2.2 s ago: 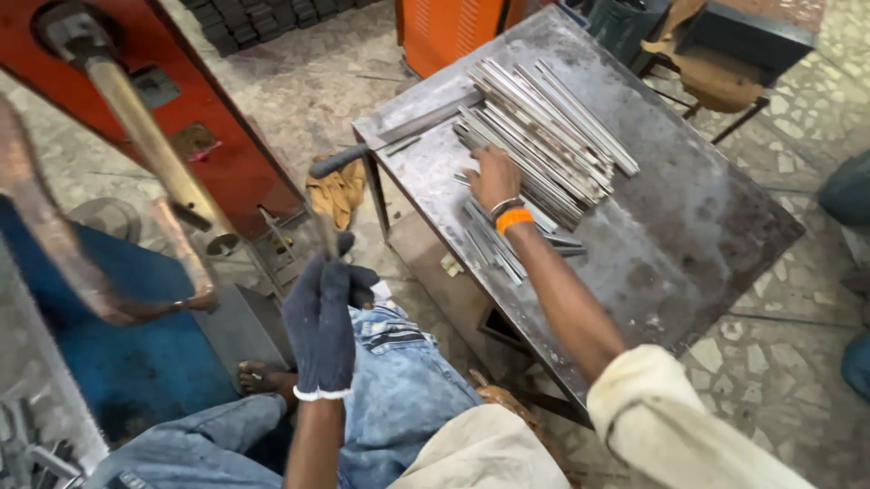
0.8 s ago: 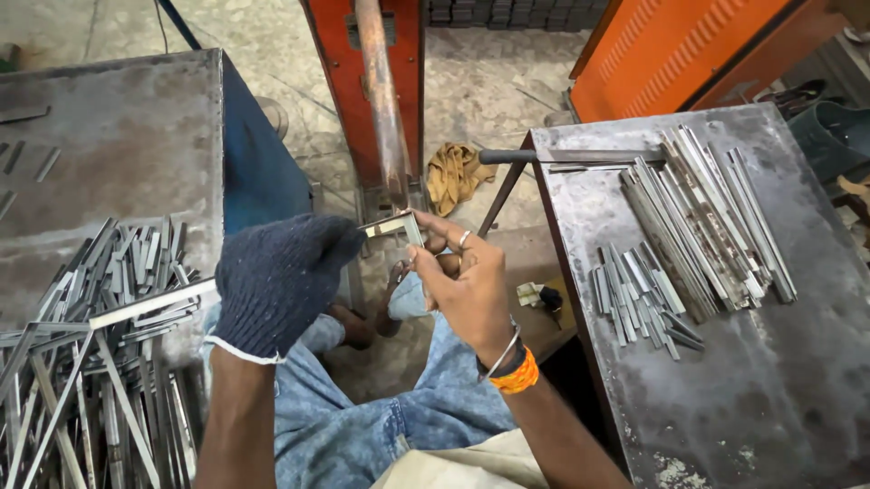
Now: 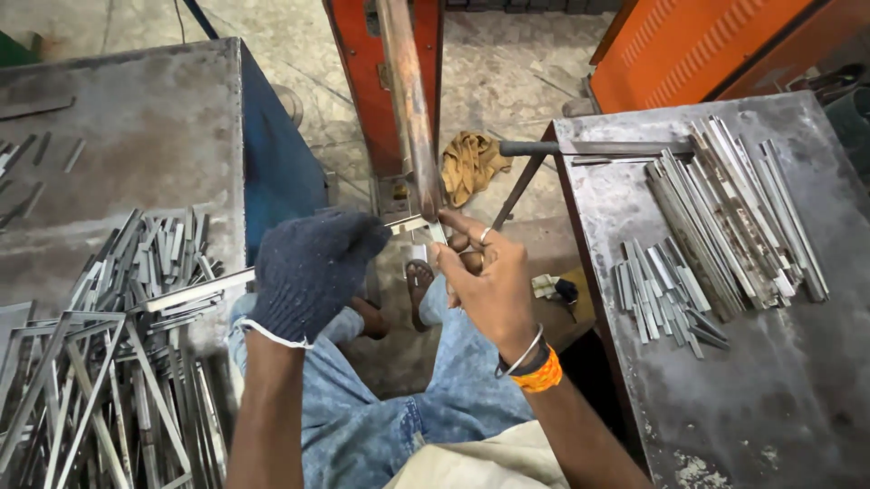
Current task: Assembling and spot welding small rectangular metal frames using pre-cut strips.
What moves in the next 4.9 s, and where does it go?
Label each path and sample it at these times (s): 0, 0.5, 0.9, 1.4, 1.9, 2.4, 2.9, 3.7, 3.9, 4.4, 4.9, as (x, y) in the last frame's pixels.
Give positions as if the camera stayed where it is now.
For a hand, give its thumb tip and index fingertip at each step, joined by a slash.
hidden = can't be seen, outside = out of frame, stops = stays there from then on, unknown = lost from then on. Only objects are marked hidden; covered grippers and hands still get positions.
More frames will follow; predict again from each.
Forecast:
long metal strip: (279, 265) (362, 257) (419, 288) (404, 287) (459, 275) (560, 226) (563, 220) (567, 210) (572, 212) (574, 214) (557, 184)
short metal strip: (438, 236) (494, 236) (536, 286) (508, 302) (574, 300) (701, 271) (696, 259) (699, 250) (701, 253) (709, 253) (505, 212)
short metal strip: hidden hidden hidden hidden (210, 263) (353, 241) (424, 230) (427, 224) (431, 223) (434, 222) (478, 263)
left hand: (383, 237)/(375, 233) (371, 265)/(369, 245) (379, 311)/(376, 298) (186, 277)/(179, 280) (213, 272)/(208, 275) (364, 260)/(383, 262) (430, 245)/(419, 205) (434, 229)/(432, 198) (441, 234)/(416, 192) (441, 231)/(433, 194) (516, 322)/(523, 314)
right hand: (435, 250)/(438, 215) (493, 249)/(522, 194) (392, 326)/(369, 280) (378, 298)/(358, 279) (423, 286)/(420, 267) (501, 226)/(511, 210) (499, 226)/(510, 208) (497, 214)/(508, 200) (500, 216)/(511, 202) (506, 217)/(517, 203) (567, 223)/(549, 224)

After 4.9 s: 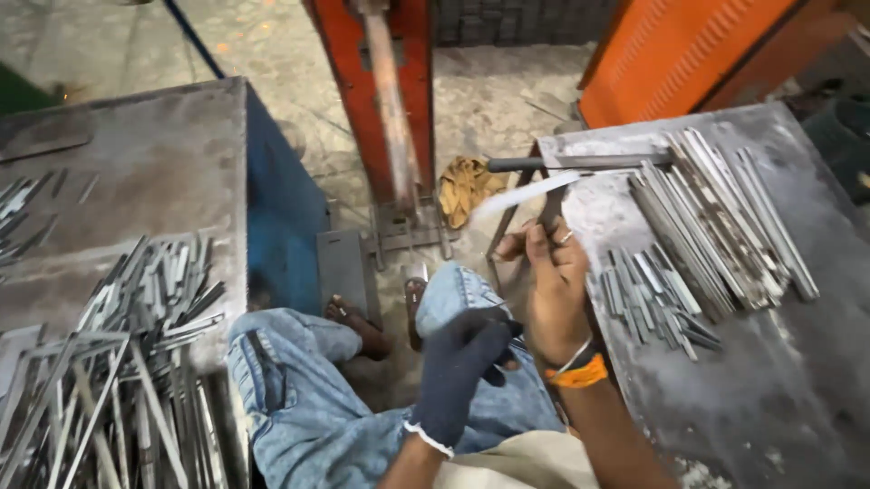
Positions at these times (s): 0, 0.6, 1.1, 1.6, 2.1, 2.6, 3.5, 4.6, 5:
long metal strip: (523, 194) (388, 279) (399, 287) (391, 293) (384, 303) (379, 308) (366, 363) (353, 362) (369, 353)
short metal strip: (474, 223) (307, 198) (340, 197) (341, 192) (335, 198) (332, 197) (367, 229) (360, 232) (354, 230)
short metal strip: (457, 273) (501, 308) (506, 345) (492, 363) (485, 372) (481, 377) outside outside outside
long metal strip: hidden hidden hidden hidden hidden (682, 203) (446, 351) (443, 359) (445, 342)
left hand: (497, 329)/(506, 321) (387, 271)/(393, 260) (400, 278)/(392, 255) (392, 282)/(388, 269) (385, 290)/(381, 269) (377, 295)/(375, 273) (369, 360)/(346, 316) (359, 364)/(335, 317) (382, 357)/(345, 313)
right hand: (535, 230)/(520, 232) (588, 297)/(585, 300) (611, 270)/(623, 270) (635, 237)/(641, 239) (648, 230)/(656, 231) (673, 222)/(677, 220) (426, 318)/(431, 268) (424, 325)/(425, 273) (428, 309)/(427, 258)

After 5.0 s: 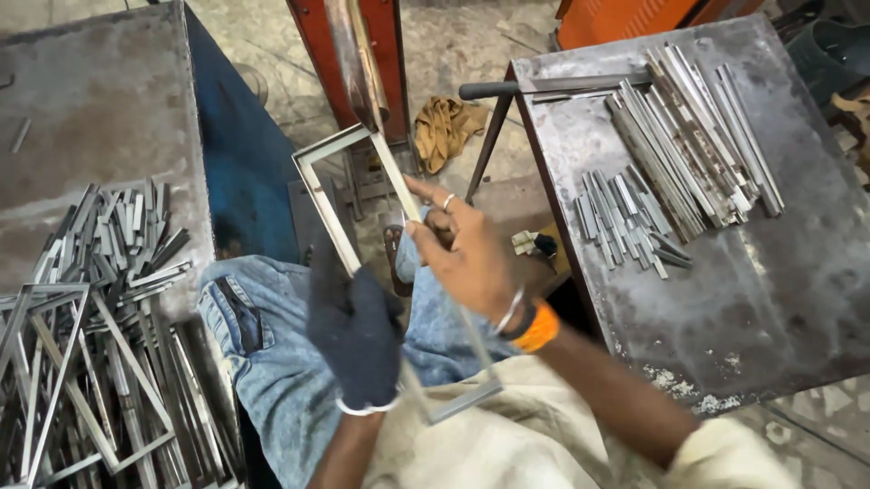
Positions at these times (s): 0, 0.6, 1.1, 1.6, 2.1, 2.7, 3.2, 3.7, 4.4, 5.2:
long metal strip: (353, 272) (495, 211) (509, 210) (504, 215) (495, 208) (506, 206) (510, 206) (506, 202) (484, 250) (389, 312)
short metal strip: (330, 143) (373, 170) (377, 167) (378, 171) (376, 167) (375, 165) (377, 168) (377, 187) (375, 216) (264, 276)
short metal strip: (462, 402) (641, 169) (655, 160) (635, 163) (633, 155) (641, 148) (648, 149) (634, 148) (603, 192) (528, 251)
long metal strip: (430, 258) (507, 137) (523, 130) (516, 130) (511, 129) (519, 121) (523, 122) (516, 121) (496, 171) (396, 227)
left hand: (366, 274)/(326, 232) (363, 183)/(324, 160) (382, 155)/(373, 131) (382, 163)/(378, 139) (382, 158)/(373, 141) (382, 160)/(372, 139) (384, 158)/(375, 141) (380, 156)/(370, 128) (383, 218)/(355, 184) (457, 236)/(445, 214)
right hand: (412, 225)/(409, 173) (437, 153)/(429, 119) (439, 149)/(413, 126) (438, 148)/(414, 127) (439, 144)/(407, 124) (447, 142)/(406, 120) (445, 143)/(411, 124) (450, 138)/(403, 117) (446, 193)/(408, 176) (341, 226)/(313, 204)

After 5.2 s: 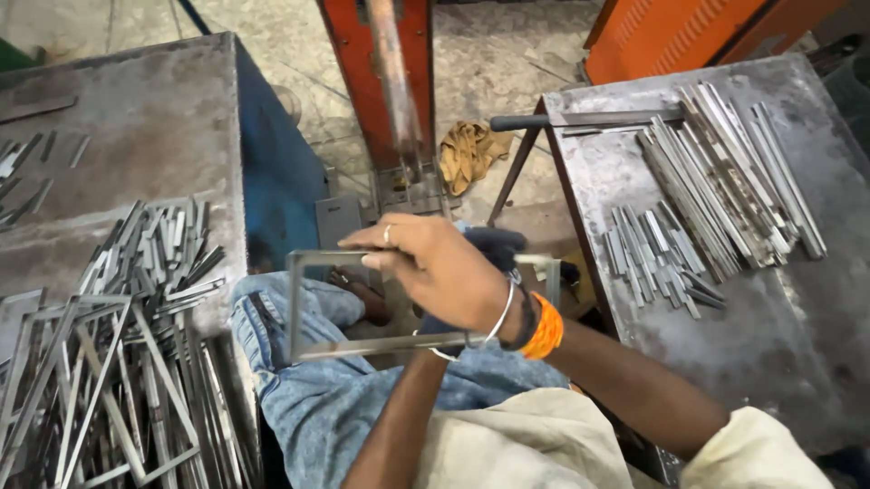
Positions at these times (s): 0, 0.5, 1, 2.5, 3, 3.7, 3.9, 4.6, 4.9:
long metal strip: (415, 342) (346, 343) (328, 344) (299, 281) (296, 291) (135, 365) (186, 387) (186, 402) (186, 402)
short metal strip: (295, 306) (175, 343) (159, 344) (146, 271) hidden hidden hidden hidden hidden
short metal strip: (553, 283) (481, 265) (457, 270) (430, 221) (293, 191) (190, 289) (159, 318) (143, 329) (143, 329)
long metal strip: (421, 258) (316, 262) (296, 268) (272, 212) (232, 246) (110, 368) (140, 409) (120, 411) (120, 411)
left hand: (479, 264)/(467, 242) (397, 236)/(408, 231) (320, 229)/(338, 237) (296, 177)/(317, 194) (226, 282)/(219, 292) (153, 403)/(142, 406) (210, 410)/(190, 429) (138, 396)/(92, 396) (146, 400)/(117, 415)
right hand: (373, 261)/(346, 240) (483, 268)/(497, 224) (451, 263)/(453, 224) (425, 210)/(430, 191) (398, 269)/(407, 266) (361, 305)/(365, 300) (361, 312)/(362, 308) (364, 305)/(366, 301) (357, 306)/(359, 305)

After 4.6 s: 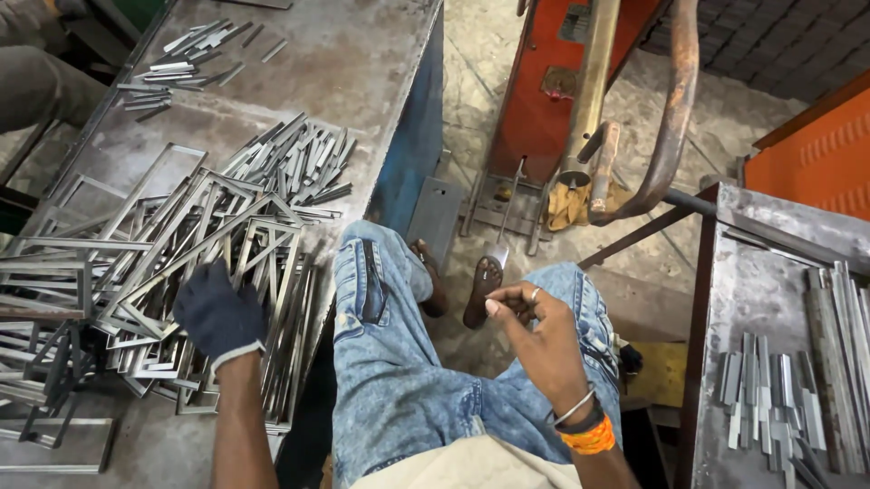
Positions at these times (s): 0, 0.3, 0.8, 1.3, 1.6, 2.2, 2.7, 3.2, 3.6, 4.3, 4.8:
short metal strips: hidden hidden hidden (329, 194) (328, 193) (330, 186) (291, 182) (285, 210) (316, 250) (544, 274) (644, 323)
left hand: (250, 280)/(221, 263) (243, 284)/(217, 285) (307, 230)/(305, 220) (323, 204)/(322, 207) (301, 175)/(303, 176) (323, 182)/(319, 167) (272, 169)/(267, 161) (269, 180)/(273, 181) (306, 214)/(307, 214) (541, 268)/(551, 255) (672, 300)/(672, 285)
right hand: (491, 306)/(491, 303) (483, 304)/(482, 302) (444, 311)/(445, 309) (461, 303)/(462, 302) (392, 241)/(396, 237) (323, 209)/(320, 206) (304, 192)/(311, 197) (344, 194)/(343, 198) (343, 202)/(339, 206) (683, 302)/(677, 304) (802, 334)/(807, 335)

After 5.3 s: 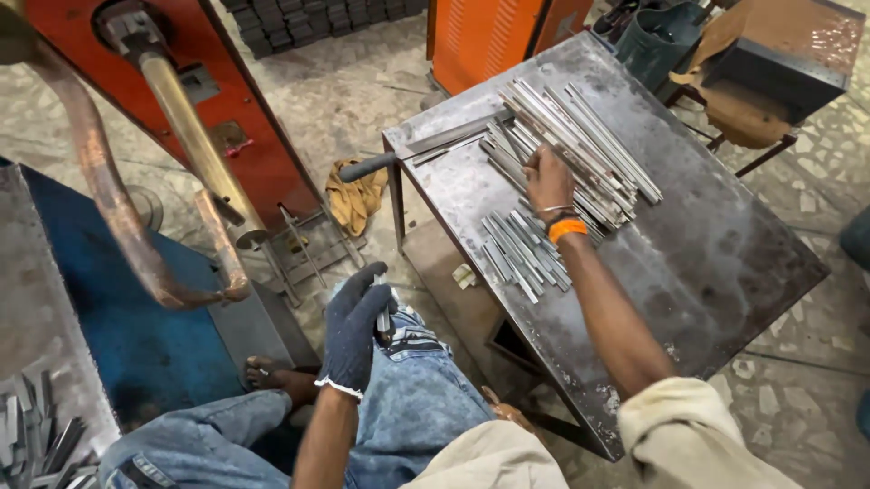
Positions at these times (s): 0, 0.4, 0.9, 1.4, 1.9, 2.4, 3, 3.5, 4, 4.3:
short metal strips: (383, 315) (239, 339) (214, 326) (214, 321) (208, 326) (180, 351) (133, 465) (159, 440) (168, 435) (167, 430)
long metal strip: (541, 166) (435, 212) (348, 268) (350, 259) (355, 255) (318, 290) (259, 356) (282, 343) (290, 340) (291, 341)
left hand: (381, 289)/(385, 269) (250, 339)/(231, 318) (219, 338)/(175, 310) (218, 326)/(208, 307) (211, 327)/(201, 306) (181, 366)/(107, 346) (260, 347)/(278, 327) (281, 337)/(293, 321) (286, 336)/(299, 319) (288, 334)/(303, 317)
right hand: (526, 170)/(533, 163) (412, 222)/(394, 203) (304, 294)/(280, 275) (308, 293)/(283, 271) (298, 291)/(280, 270) (319, 302)/(315, 280) (457, 220)/(463, 220) (486, 252)/(498, 251) (489, 260)/(496, 256) (492, 264)/(499, 249)

